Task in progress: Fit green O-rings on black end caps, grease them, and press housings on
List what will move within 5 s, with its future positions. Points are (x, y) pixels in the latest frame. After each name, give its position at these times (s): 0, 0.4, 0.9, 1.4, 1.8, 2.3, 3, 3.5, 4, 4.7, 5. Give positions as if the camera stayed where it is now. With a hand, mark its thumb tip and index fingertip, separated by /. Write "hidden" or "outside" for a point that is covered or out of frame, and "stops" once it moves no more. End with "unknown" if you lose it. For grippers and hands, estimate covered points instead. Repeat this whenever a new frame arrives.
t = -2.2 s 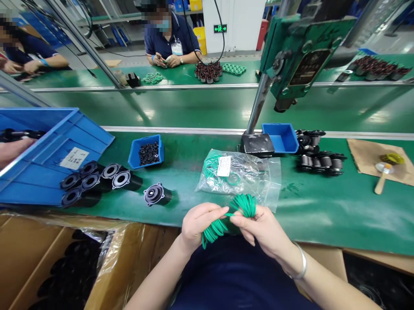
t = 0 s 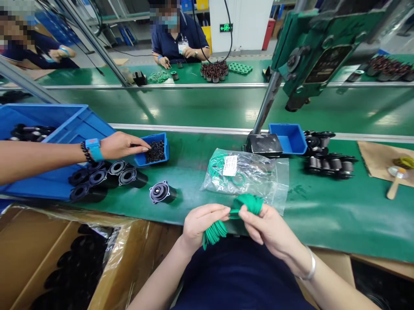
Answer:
bundle of green O-rings: (214, 232) (218, 228) (216, 226) (215, 228) (210, 223) (211, 230) (208, 219) (220, 217) (234, 226) (228, 230) (223, 222)
bunch of green O-rings: (250, 204) (244, 210) (260, 199) (243, 207) (243, 204) (246, 205) (294, 127) (287, 136) (284, 138) stops
bunch of green O-rings: hidden hidden hidden hidden hidden hidden hidden hidden hidden (248, 206) (260, 201)
left hand: (222, 220)/(231, 211) (227, 217)/(235, 208) (225, 211)/(231, 206) (219, 217)/(228, 208) (220, 207)/(222, 204) (218, 216)/(227, 207) (207, 211)/(218, 215) (216, 209)/(230, 208) (236, 215)/(247, 212) (230, 218)/(241, 211) (228, 212)/(236, 206)
right hand: (243, 209)/(244, 216) (229, 223)/(231, 230) (244, 204)/(242, 212) (231, 217)/(240, 226) (230, 213)/(229, 214) (232, 214)/(241, 224) (287, 126)/(291, 136) (287, 137)/(289, 144) (253, 218)/(253, 221) (249, 211)/(251, 217) (248, 208)/(243, 210)

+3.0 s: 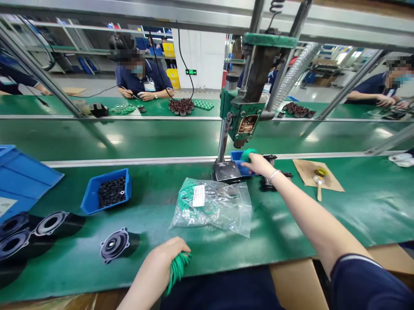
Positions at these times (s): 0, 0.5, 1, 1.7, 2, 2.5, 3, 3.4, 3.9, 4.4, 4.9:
bundle of green O-rings: (178, 267) (190, 261) (204, 267) (197, 275) (192, 267) (186, 270) (191, 269) (185, 270) (181, 273) (191, 267) (194, 270)
bunch of green O-rings: (248, 155) (243, 163) stops
bunch of green O-rings: hidden hidden hidden (216, 240) (226, 231) (231, 220) (212, 242) (222, 228) (228, 217) (211, 240) (215, 239)
left hand: (177, 256)/(189, 257) (186, 251)/(200, 246) (205, 254)/(215, 247) (199, 259)/(208, 249) (197, 252)/(205, 243) (194, 252)/(202, 241) (197, 255)/(206, 240) (192, 253)/(202, 240) (192, 251)/(200, 238) (199, 257)/(205, 236) (194, 263)/(203, 242)
right hand: (242, 156)/(247, 162) (242, 165)/(245, 170) (220, 254)/(222, 256) (216, 246)/(220, 252) (215, 243)/(213, 245) (218, 231)/(217, 235) (202, 259)/(210, 262) (213, 235)/(214, 241) (218, 226)/(218, 232) (198, 265)/(204, 263) (206, 251)/(211, 258)

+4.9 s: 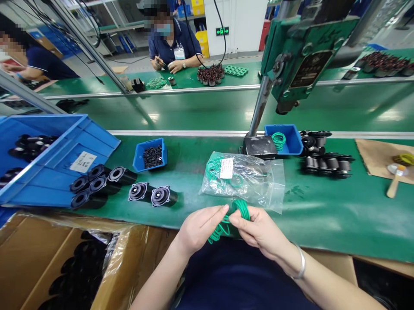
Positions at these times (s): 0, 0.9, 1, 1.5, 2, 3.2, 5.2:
bundle of green O-rings: (219, 229) (212, 228) (212, 228) (211, 231) (211, 226) (226, 236) hidden
bunch of green O-rings: (241, 208) (238, 203) (232, 211) (242, 200) (255, 189) (243, 210) hidden
left hand: (219, 224)/(229, 208) (219, 213)/(226, 202) (223, 215)/(227, 203) (221, 215)/(230, 204) (224, 211)/(227, 198) (221, 230)/(231, 221) (233, 178)/(232, 153)
right hand: (231, 217)/(235, 224) (230, 211)/(230, 216) (220, 223)/(223, 226) (234, 208)/(237, 213) (249, 191)/(248, 197) (238, 217)/(238, 227) (257, 176)/(256, 163)

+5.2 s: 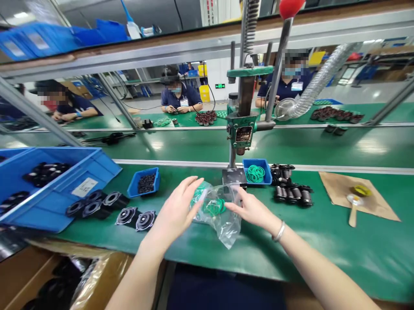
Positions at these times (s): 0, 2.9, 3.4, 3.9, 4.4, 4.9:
clear plastic bag of O-rings: (218, 209) hidden (55, 175) stops
black end cap: (146, 221) (146, 221) (146, 221) (146, 221) (173, 219) (220, 226)
black end cap: (127, 217) (127, 217) (127, 217) (146, 212) (163, 208) (193, 207)
left hand: (204, 203)/(204, 183) (94, 162)/(94, 163) (94, 151)/(97, 139) (147, 231)/(141, 202) (174, 227)/(174, 209) (223, 241)/(220, 218)

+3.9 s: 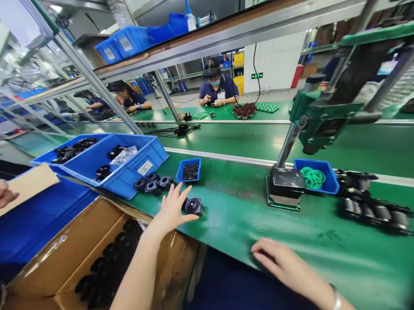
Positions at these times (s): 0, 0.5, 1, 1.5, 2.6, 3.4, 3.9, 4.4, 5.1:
black end cap: (193, 207) (217, 209) (269, 228) (277, 224) (280, 223) (295, 211) stops
black end cap: (193, 197) (207, 196) (238, 201) (239, 201) (239, 201) (239, 201) (238, 201) (258, 216) (259, 222)
green O-ring: hidden hidden hidden hidden (282, 229) (297, 212) stops
green O-ring: hidden hidden hidden hidden hidden hidden hidden (333, 171) (258, 216)
left hand: (197, 214)/(192, 187) (218, 216)/(217, 199) (273, 246)/(270, 220) (277, 244)/(281, 207) (280, 234)/(273, 230) (296, 224)/(295, 203) (241, 211)/(236, 190) (264, 226)/(253, 196) (260, 233)/(254, 211)
right hand: (255, 255)/(252, 258) (332, 203)/(328, 203) (313, 180)/(319, 174) (328, 168)/(330, 169) (286, 238)/(283, 234) (328, 181)/(327, 179) (311, 172)/(310, 175) (335, 177)/(337, 179) (269, 219)/(266, 217)

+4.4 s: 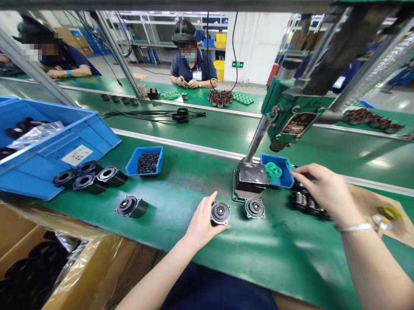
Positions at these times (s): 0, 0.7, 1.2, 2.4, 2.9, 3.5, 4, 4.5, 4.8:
black end cap: (220, 214) (219, 222) (221, 222) (238, 206) stops
black end cap: (131, 207) (131, 207) (131, 207) (136, 208) (199, 214) (223, 221) (215, 224) stops
green O-ring: (290, 168) (219, 216) (221, 221) (237, 206) stops
green O-ring: hidden hidden hidden hidden (280, 174) (234, 207) (214, 221) (214, 229) (214, 225)
left hand: (225, 224)/(217, 193) (219, 234)/(214, 211) (213, 226)/(216, 226) (153, 206)/(133, 182) (205, 227)/(198, 194) (224, 236)/(221, 203) (207, 231)/(209, 222) (206, 232)/(208, 231) (209, 243)/(210, 234)
right hand: (292, 175)/(293, 176) (229, 220)/(226, 218) (224, 236)/(227, 223) (276, 169)/(278, 169) (283, 183)/(285, 182) (238, 219)/(237, 218) (221, 226)/(219, 225) (217, 242)/(219, 237) (219, 243)/(213, 237)

